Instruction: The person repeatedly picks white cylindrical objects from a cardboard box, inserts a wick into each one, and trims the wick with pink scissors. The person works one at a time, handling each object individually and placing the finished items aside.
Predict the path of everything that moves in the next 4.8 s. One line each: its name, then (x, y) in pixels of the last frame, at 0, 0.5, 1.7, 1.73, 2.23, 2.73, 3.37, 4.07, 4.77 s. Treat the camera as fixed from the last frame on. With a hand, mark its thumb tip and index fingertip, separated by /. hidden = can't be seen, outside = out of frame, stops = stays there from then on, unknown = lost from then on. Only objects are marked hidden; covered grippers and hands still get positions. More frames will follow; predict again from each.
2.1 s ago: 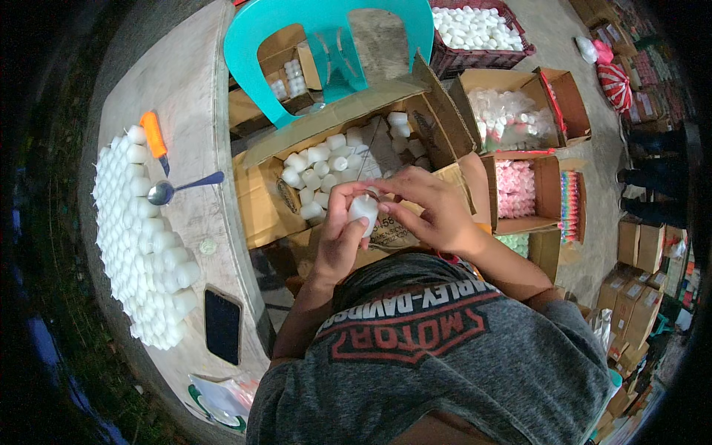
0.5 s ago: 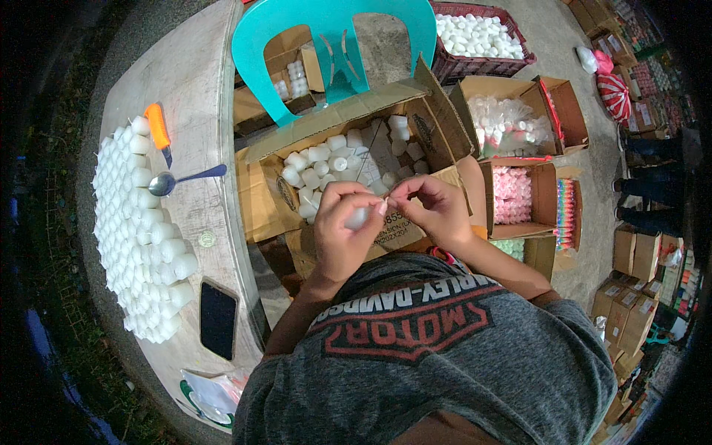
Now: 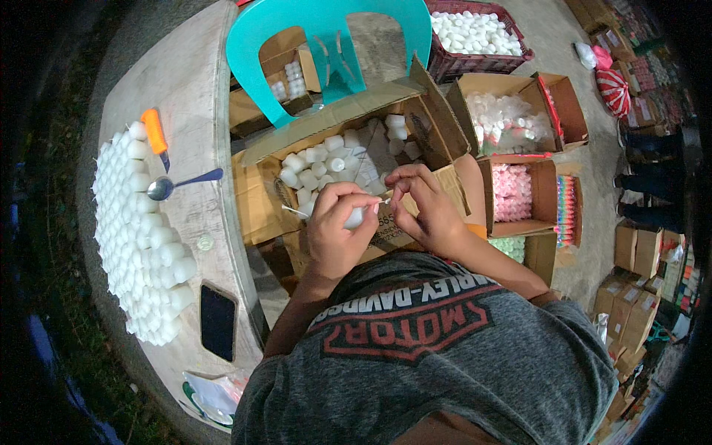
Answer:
white cylindrical candle: (353, 217) (358, 225) (335, 206) (338, 207) (340, 202) (340, 207) (375, 223) (376, 226) (349, 197)
pink-handled scissors: hidden hidden hidden hidden (427, 213) (435, 208) (423, 252) (412, 237) (425, 229)
short white wick string: (382, 201) (381, 212) hidden hidden (341, 187) (345, 188) (405, 176) (413, 174) (406, 216)
left hand: (374, 209)/(372, 199) (368, 214)/(368, 207) (333, 191)/(341, 190) (336, 191)/(342, 189) (335, 193)/(342, 174) (332, 196)/(344, 176) (383, 233)/(396, 201) (381, 222)/(401, 203) (361, 204)/(366, 196)
right hand: (397, 209)/(400, 200) (388, 219)/(393, 212) (452, 255)/(452, 244) (452, 255)/(453, 244) (448, 247)/(430, 235) (441, 221)/(447, 191) (419, 284)/(412, 250) (414, 255)/(400, 246) (431, 227)/(419, 206)

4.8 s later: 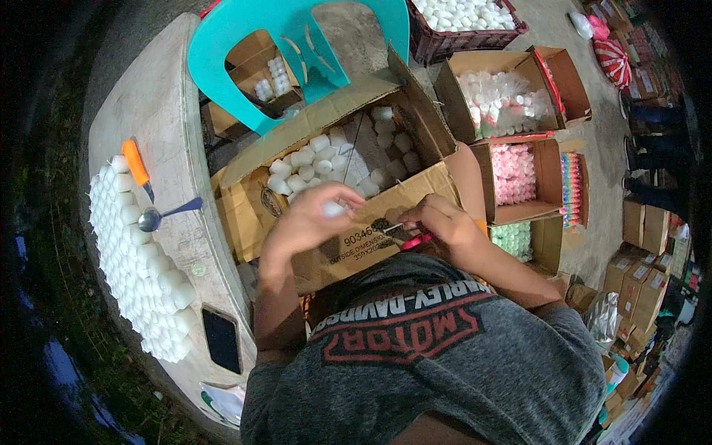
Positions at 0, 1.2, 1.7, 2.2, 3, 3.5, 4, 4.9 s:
white cylindrical candle: hidden (358, 225) (358, 236) (357, 240) (365, 245) (353, 239) (357, 241) (361, 247)
pink-handled scissors: (414, 239) (415, 245) (420, 269) (420, 279) (424, 280) (435, 262) (434, 262) (409, 244)
short white wick string: (393, 227) (390, 229) (390, 241) (390, 243) (398, 245) (395, 234) (397, 237) (376, 217)
left hand: (347, 214)/(352, 205) (348, 256)/(350, 196) (365, 269)/(353, 217) (370, 272)/(352, 223) (378, 274)/(361, 233) (371, 267)/(340, 221) (372, 270)/(327, 210) (359, 223)/(367, 228)
right hand: (421, 236)/(406, 216) (404, 245)/(404, 224) (400, 254)/(404, 239) (407, 256)/(410, 241) (410, 255)/(411, 241) (421, 246)/(420, 233) (413, 247)/(414, 233) (399, 225)/(398, 212)

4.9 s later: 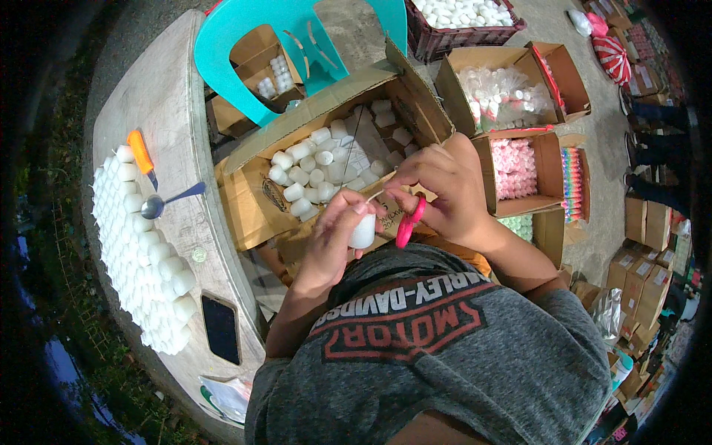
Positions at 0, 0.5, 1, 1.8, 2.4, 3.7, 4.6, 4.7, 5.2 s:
white cylindrical candle: (362, 228) (361, 226) (359, 228) (355, 225) (356, 227) (312, 188) (337, 211) (333, 217) (330, 210)
pink-handled scissors: (409, 221) (396, 240) (406, 230) (405, 239) (392, 244) (391, 236) (394, 214) (411, 216) (417, 237)
short white wick string: (376, 195) (374, 203) (375, 206) (382, 211) (380, 211) hidden (354, 198) (340, 188) (334, 187)
left hand: (359, 203)/(368, 209) (368, 209)/(372, 208) (373, 212)/(372, 215) (376, 215)/(370, 208) (372, 222)/(369, 218) (285, 181)/(307, 166) (344, 202)/(348, 192) (332, 200)/(338, 191) (320, 203)/(343, 167)
right hand: (399, 203)/(398, 189) (397, 224)/(388, 208) (386, 220)/(385, 211) (388, 220)/(390, 204) (402, 224)/(395, 204) (375, 224)/(373, 195) (381, 200)/(391, 174) (399, 219)/(394, 196) (425, 257)/(390, 222)

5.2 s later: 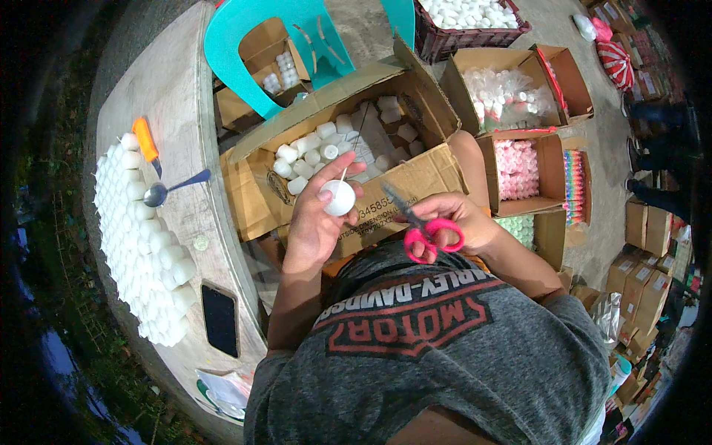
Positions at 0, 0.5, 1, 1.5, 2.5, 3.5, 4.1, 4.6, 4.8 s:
white cylindrical candle: (337, 198) (396, 201) (428, 199) hidden hidden hidden hidden hidden hidden
pink-handled scissors: (423, 228) (436, 229) (520, 212) (508, 188) (479, 157) (502, 177) (464, 214) (474, 209) (506, 199)
short white wick string: (343, 175) (410, 186) (441, 197) (431, 185) stops
long white wick string: hidden hidden hidden hidden (404, 97) (392, 135) (453, 166) (462, 162) (467, 163)
left hand: (328, 190)/(351, 157) (409, 203)/(428, 170) (438, 207)/(456, 185) (314, 178)/(305, 160) (401, 125)/(419, 114) (395, 153)/(402, 145) (438, 182)/(438, 185) (453, 182)/(448, 185) (462, 188)/(459, 192)
right hand: (431, 247)/(397, 212) (428, 260)/(418, 208) (511, 203)/(511, 189) (505, 167)/(510, 160) (470, 138)/(456, 136) (512, 202)/(479, 147) (452, 241)/(456, 194) (467, 225)/(474, 189) (488, 202)/(496, 170)

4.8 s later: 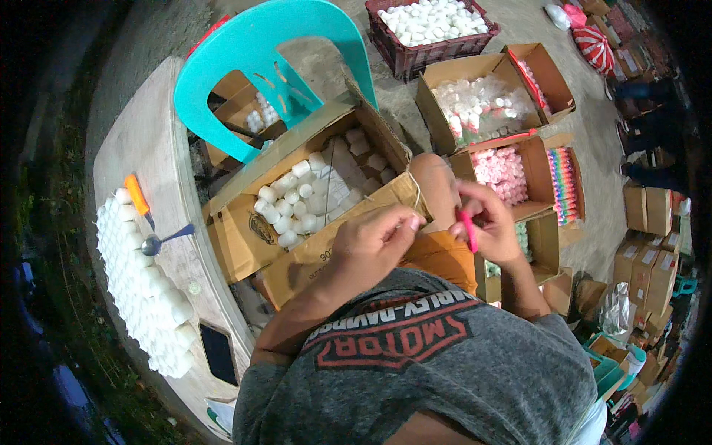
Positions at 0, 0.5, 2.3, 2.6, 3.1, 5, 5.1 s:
white cylindrical candle: hidden hidden (328, 174) (339, 191) (386, 258) (320, 262) (323, 263)
pink-handled scissors: (466, 226) (454, 262) (405, 246) (407, 221) (412, 234) (388, 282) (386, 281)
long white wick string: (417, 198) hidden (355, 229) (391, 168) (390, 209) (357, 254) (355, 254)
left hand: (413, 225)/(413, 227) (431, 246)/(443, 231) (323, 164)/(337, 170) (340, 195)/(358, 186) (393, 275)/(398, 269) (348, 294)/(318, 244) (346, 293)/(318, 243)
right hand: (448, 231)/(453, 198) (443, 240)/(427, 230) (409, 247)/(393, 236) (410, 205)/(408, 199) (408, 219)/(392, 208) (375, 259)/(369, 251) (373, 261)/(366, 252)

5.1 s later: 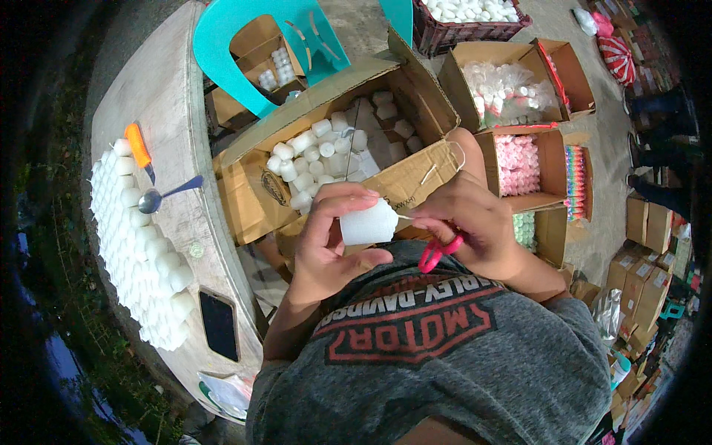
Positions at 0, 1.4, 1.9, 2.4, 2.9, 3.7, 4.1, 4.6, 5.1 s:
white cylindrical candle: (368, 224) (363, 239) (362, 230) (378, 217) (357, 219) (351, 231) (347, 231) (349, 237) hidden
pink-handled scissors: (438, 249) (407, 254) (408, 236) (407, 239) (426, 231) (415, 238) (412, 233) (430, 253) (414, 243)
long white wick string: (406, 217) hidden (377, 200) (385, 192) (390, 203) (387, 211) (395, 207) (390, 218) (359, 210)
left hand: (392, 260)/(366, 200) (381, 240)/(369, 203) (347, 206)/(372, 195) (376, 203)/(381, 195) (386, 219)/(383, 215) (382, 224)/(377, 212) (379, 221)/(377, 211) (372, 221)/(367, 213) (317, 174)/(290, 157)
right hand: (424, 226)/(420, 215) (389, 244)/(377, 219) (417, 211)/(407, 201) (416, 222)/(399, 199) (403, 214)/(393, 198) (401, 225)/(405, 212) (406, 215)/(408, 194) (404, 232)/(409, 219) (416, 231)/(386, 222)

